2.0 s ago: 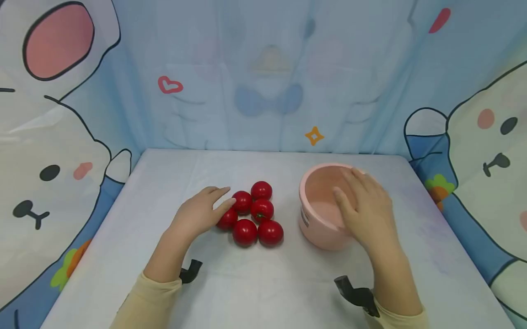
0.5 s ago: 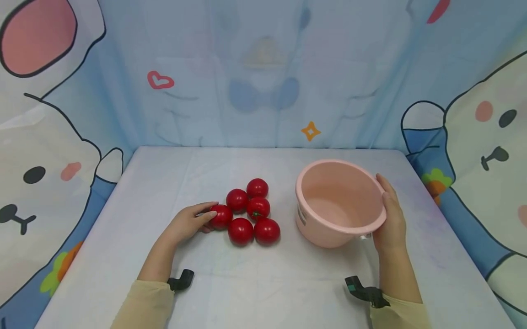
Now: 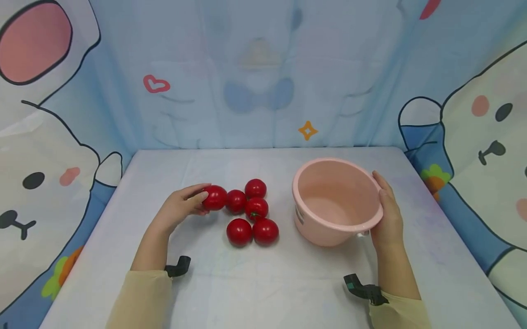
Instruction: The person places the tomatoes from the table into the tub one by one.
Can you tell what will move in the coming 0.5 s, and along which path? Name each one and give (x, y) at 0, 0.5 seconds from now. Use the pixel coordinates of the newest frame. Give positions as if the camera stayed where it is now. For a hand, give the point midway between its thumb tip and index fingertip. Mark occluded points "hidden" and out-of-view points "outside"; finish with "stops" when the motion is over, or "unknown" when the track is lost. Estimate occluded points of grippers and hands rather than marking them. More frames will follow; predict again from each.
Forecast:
red tomato: (214, 197) (283, 160)
left hand: (228, 188) (296, 151)

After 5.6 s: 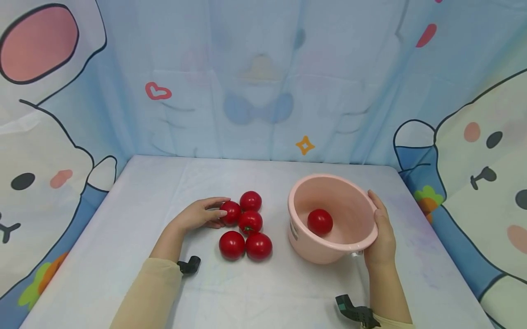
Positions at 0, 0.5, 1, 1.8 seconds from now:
red tomato: (230, 213) (226, 205) (232, 185) (299, 165)
left hand: (245, 205) (240, 198) (247, 180) (313, 158)

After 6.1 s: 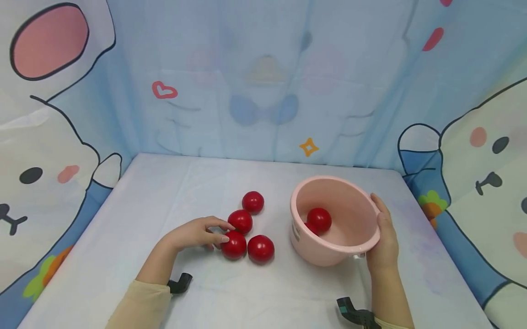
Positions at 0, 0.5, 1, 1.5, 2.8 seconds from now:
red tomato: (234, 245) (233, 244) (234, 244) (230, 241) (281, 178)
left hand: (246, 232) (249, 236) (249, 236) (247, 233) (297, 171)

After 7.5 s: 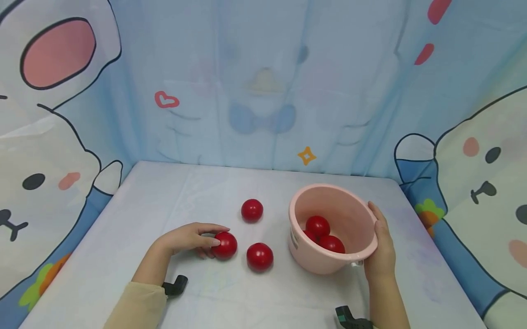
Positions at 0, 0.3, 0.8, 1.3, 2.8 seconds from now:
red tomato with green stem: (224, 245) (224, 245) (224, 245) (229, 226) (329, 196)
left hand: (239, 235) (239, 235) (239, 235) (244, 217) (348, 187)

